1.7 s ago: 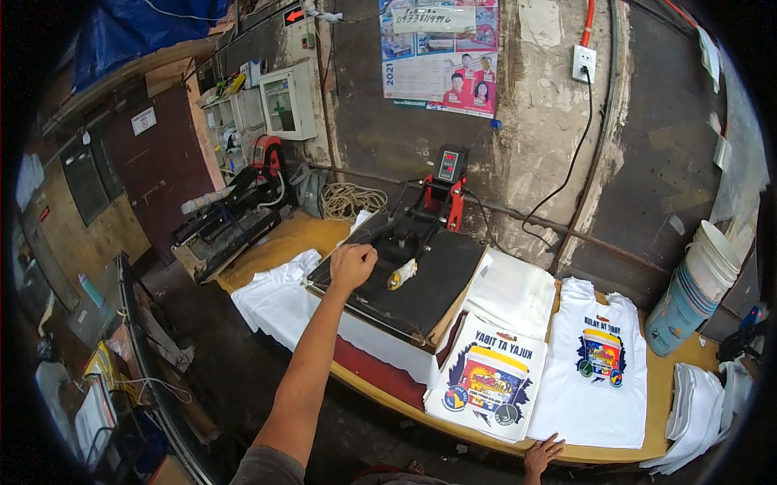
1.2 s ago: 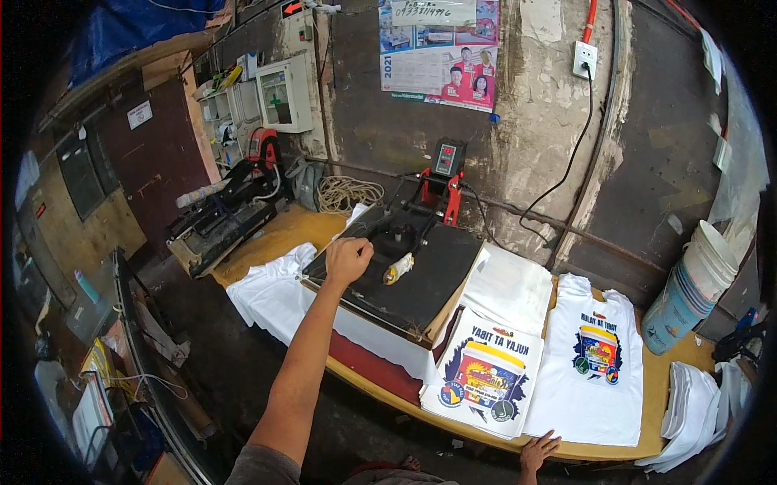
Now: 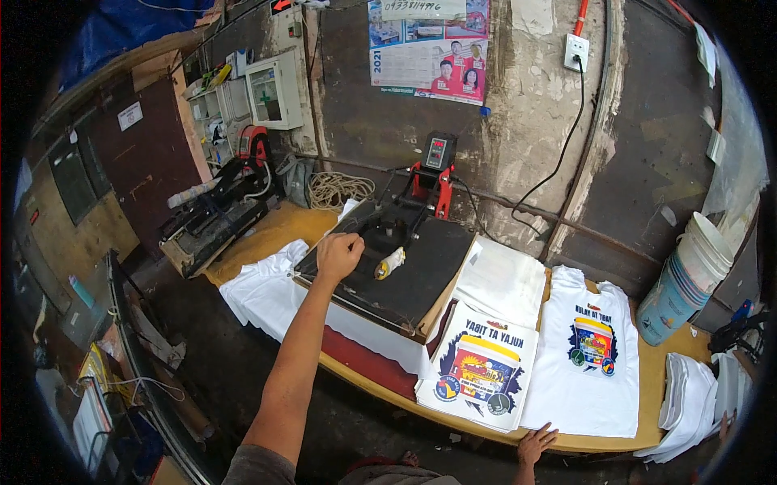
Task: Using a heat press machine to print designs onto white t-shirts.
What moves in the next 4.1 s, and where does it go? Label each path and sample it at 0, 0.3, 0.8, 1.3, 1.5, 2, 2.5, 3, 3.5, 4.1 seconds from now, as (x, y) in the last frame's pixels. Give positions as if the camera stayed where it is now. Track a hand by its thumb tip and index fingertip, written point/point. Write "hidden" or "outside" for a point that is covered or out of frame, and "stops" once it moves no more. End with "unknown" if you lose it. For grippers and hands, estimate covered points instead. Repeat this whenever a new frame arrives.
right hand: (533, 435)/(550, 425) (530, 433)/(547, 425) (530, 433)/(547, 425) (530, 435)/(550, 426) (531, 433)/(550, 425) (529, 435)/(546, 425) (528, 431)/(548, 424) (538, 427)/(554, 422) (379, 327)/(377, 319) (341, 296)/(344, 294)

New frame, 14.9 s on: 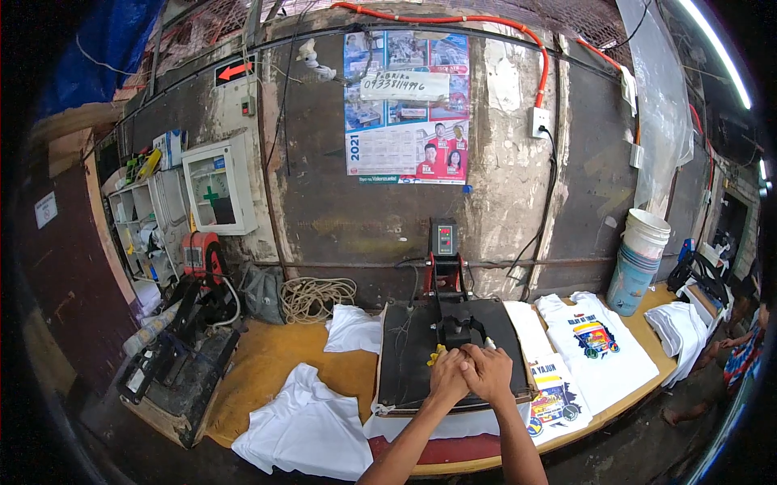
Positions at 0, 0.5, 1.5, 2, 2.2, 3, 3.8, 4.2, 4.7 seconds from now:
black heat press lid with lever handle: (450, 352) (451, 349) (448, 350) (447, 351) (447, 350) (442, 356) (453, 340) (454, 334) (452, 324)
left hand: (477, 365)/(471, 363) (476, 362)/(470, 361) (473, 366)/(468, 365) (473, 365)/(468, 362) (474, 366)/(468, 363) (496, 376)/(478, 363) (429, 280)/(424, 260) (361, 415)/(362, 410) (401, 410)/(394, 415)
right hand: (460, 363)/(467, 350) (461, 359)/(468, 349) (458, 366)/(466, 350) (456, 364)/(465, 349) (457, 366)/(465, 350) (455, 383)/(457, 377) (473, 222)/(477, 222) (460, 163)/(459, 147) (470, 419)/(459, 410)

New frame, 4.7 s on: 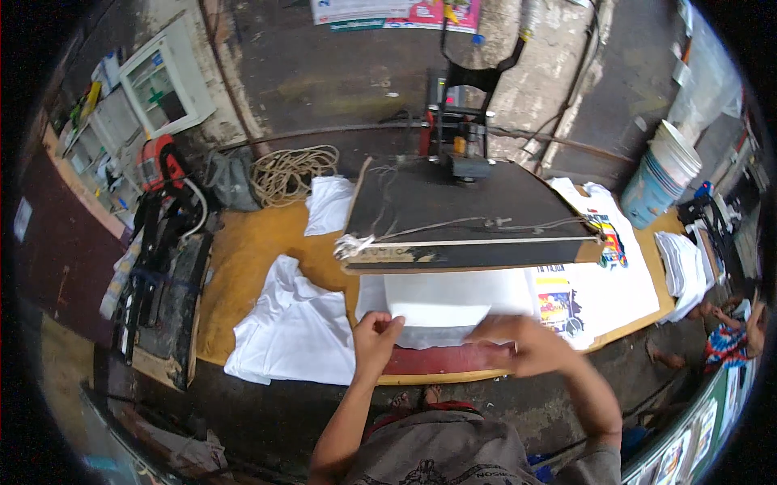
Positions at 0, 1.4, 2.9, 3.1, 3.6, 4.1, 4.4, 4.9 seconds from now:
white paper sheet: (455, 301) (584, 191) (555, 213) stops
white printed t-shirt: (439, 336) (439, 336) (450, 304) (444, 304) (465, 301) (680, 303) (718, 267) (706, 218)
left hand: (399, 320)/(391, 325) (469, 407)/(469, 406) (394, 383)/(397, 384) (327, 327)/(327, 322) (306, 314)/(307, 295) (579, 375)/(561, 341) (650, 265)/(637, 244) (665, 191)/(651, 166)
right hand: (482, 363)/(470, 345) (599, 210)/(599, 207) (528, 294)/(511, 298) (529, 332)/(513, 328) (589, 294)/(578, 276) (729, 297)/(724, 287) (737, 254)/(739, 247) (718, 207)/(717, 193)

